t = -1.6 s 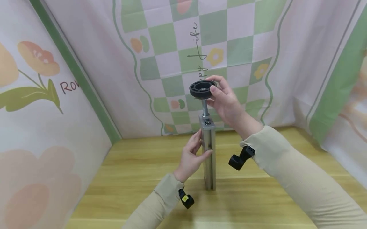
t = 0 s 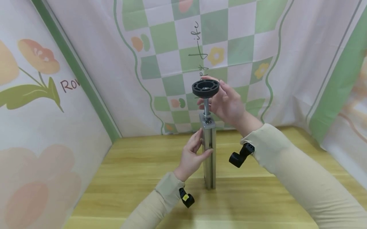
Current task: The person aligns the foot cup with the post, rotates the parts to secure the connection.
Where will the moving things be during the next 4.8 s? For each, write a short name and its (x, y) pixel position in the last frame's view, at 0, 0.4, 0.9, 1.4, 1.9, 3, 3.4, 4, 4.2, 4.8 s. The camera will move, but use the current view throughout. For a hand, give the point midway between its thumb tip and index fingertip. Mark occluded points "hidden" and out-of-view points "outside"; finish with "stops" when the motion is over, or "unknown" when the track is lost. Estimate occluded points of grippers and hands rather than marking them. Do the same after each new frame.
right hand: (216, 78) (214, 81) (215, 82) (217, 84) (216, 87) (216, 79) (215, 83) (216, 87) (215, 88) (213, 90)

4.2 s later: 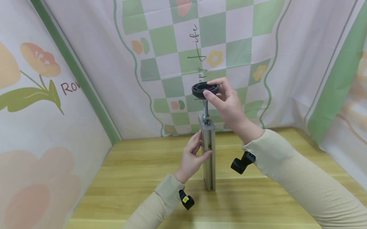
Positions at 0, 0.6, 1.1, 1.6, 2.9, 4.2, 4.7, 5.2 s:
right hand: (214, 89) (211, 91) (217, 82) (216, 83) (211, 92) (212, 81) (214, 86) (215, 89)

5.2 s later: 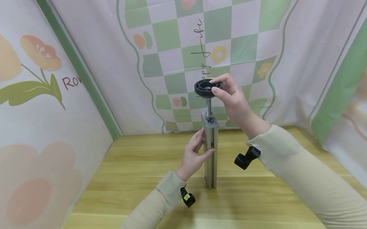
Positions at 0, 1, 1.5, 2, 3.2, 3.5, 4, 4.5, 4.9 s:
right hand: (221, 86) (215, 90) (222, 77) (221, 80) (218, 90) (215, 90) (213, 91) (221, 81) (215, 76)

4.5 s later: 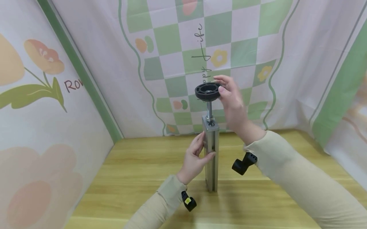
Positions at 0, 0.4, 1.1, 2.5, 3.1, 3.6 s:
right hand: (221, 84) (216, 79) (219, 84) (217, 91) (222, 83) (219, 86)

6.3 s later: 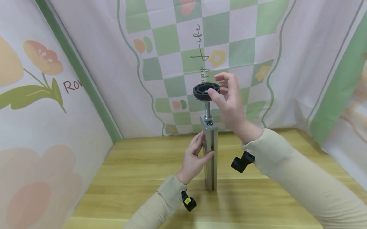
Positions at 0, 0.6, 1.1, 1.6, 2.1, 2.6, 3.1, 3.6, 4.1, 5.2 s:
right hand: (219, 84) (217, 79) (216, 82) (217, 86) (218, 87) (218, 91) (217, 92) (215, 93) (215, 92) (219, 84)

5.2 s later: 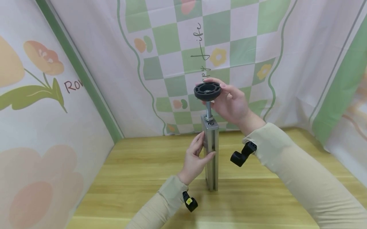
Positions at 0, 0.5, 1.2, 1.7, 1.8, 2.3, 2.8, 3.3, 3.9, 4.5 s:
right hand: (220, 83) (222, 85) (221, 90) (217, 93) (216, 93) (215, 92) (219, 79) (218, 82) (220, 86) (222, 88)

